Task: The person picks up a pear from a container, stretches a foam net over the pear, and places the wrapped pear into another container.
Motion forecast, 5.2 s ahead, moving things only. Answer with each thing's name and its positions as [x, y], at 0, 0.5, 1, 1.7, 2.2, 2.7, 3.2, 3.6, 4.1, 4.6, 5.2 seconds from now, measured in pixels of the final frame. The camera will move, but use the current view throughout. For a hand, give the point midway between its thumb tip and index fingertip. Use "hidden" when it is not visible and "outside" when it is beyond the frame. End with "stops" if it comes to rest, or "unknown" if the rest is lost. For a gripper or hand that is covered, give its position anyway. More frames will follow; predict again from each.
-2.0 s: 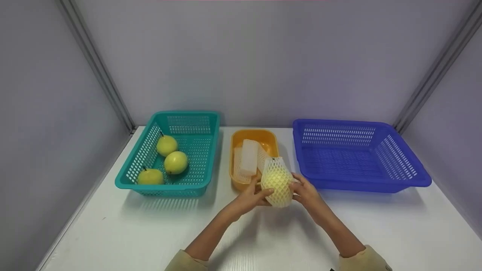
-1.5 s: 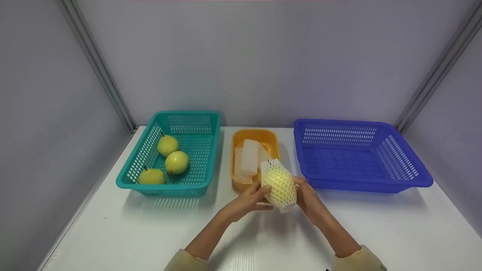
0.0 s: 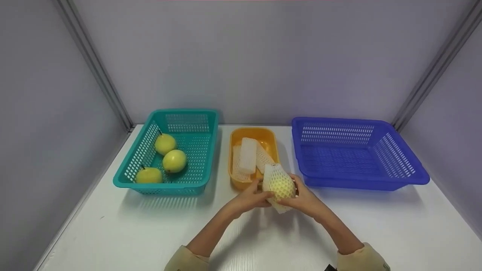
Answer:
yellow pear wrapped in white foam net: [279, 187] [295, 168] [324, 152] [333, 147] [328, 152] [319, 158] [316, 160] stops
left hand: [269, 186] [276, 165] [296, 165] [306, 168] [306, 168] [306, 168] [305, 168] [305, 168] [306, 168] [305, 169] [271, 161]
right hand: [280, 187] [300, 170] [324, 153] [335, 147] [332, 153] [322, 160] [319, 162] [318, 162] [317, 154] [328, 147] [318, 149]

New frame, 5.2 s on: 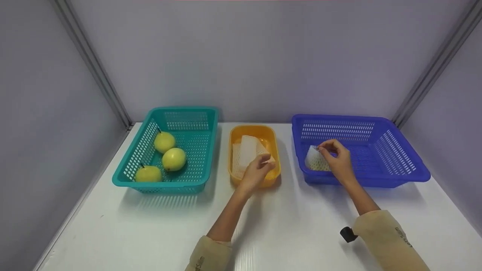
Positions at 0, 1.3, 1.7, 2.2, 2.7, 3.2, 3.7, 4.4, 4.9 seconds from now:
left hand: [271, 159] [204, 179] [205, 179] [208, 178] [206, 180] [204, 175] [178, 165] [161, 169] [159, 172]
right hand: [319, 147] [231, 168] [217, 172] [209, 172] stops

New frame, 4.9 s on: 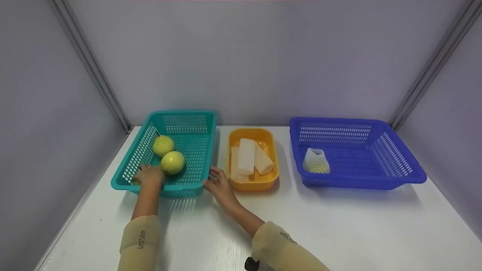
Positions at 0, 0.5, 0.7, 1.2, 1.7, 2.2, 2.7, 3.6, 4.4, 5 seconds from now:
yellow pear: [148, 178] [149, 177] [150, 177] [154, 176] [157, 175] [157, 174] [156, 159] [212, 157] [250, 189] [252, 208]
left hand: [158, 176] [151, 163] [143, 164] [149, 166] [157, 171] [156, 170] [152, 156] [214, 155] [250, 189] [251, 205]
right hand: [206, 173] [206, 173] [206, 173] [206, 173] [206, 174] [206, 173] [206, 173] [230, 167] [252, 190] [253, 207]

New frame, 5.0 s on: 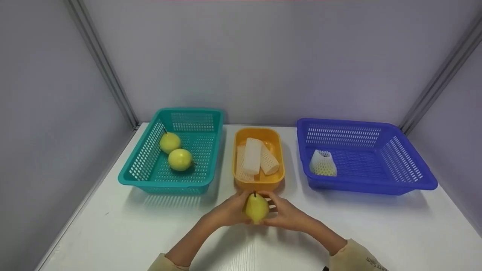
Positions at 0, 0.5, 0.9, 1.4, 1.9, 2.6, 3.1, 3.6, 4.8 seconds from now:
left hand: [256, 205] [256, 209] [255, 209] [256, 208] [256, 201] [231, 169] [233, 169] stops
right hand: [257, 207] [257, 209] [257, 210] [258, 210] [258, 209] [260, 188] [258, 172] [257, 164] [256, 163]

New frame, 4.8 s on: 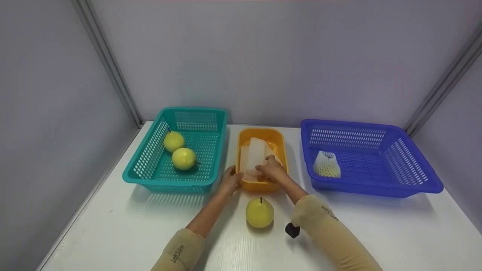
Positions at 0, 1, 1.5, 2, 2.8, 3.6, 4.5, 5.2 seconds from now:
white foam net sleeve: [256, 157] [262, 148] [266, 153] [268, 158] [269, 161] [270, 177] [260, 179] [261, 197]
left hand: [239, 170] [239, 170] [238, 171] [235, 170] [256, 187] [254, 176] [255, 174] [249, 190]
right hand: [260, 163] [265, 162] [270, 167] [272, 174] [272, 176] [266, 184] [277, 175] [273, 194]

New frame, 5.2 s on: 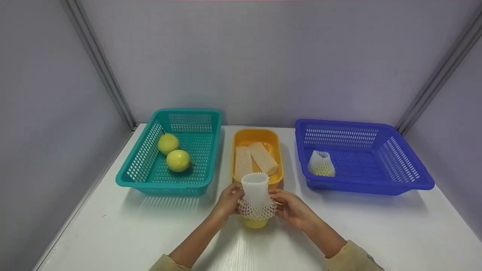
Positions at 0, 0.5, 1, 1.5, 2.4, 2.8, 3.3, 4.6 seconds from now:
white foam net sleeve: [256, 197] [256, 205] [256, 204] [255, 203] [254, 203] [254, 203] [254, 204] [258, 210]
left hand: [244, 191] [244, 198] [242, 201] [240, 204] [238, 205] [246, 201] [256, 207] [250, 218]
right hand: [269, 195] [268, 201] [271, 203] [272, 206] [271, 205] [265, 203] [258, 204] [262, 214]

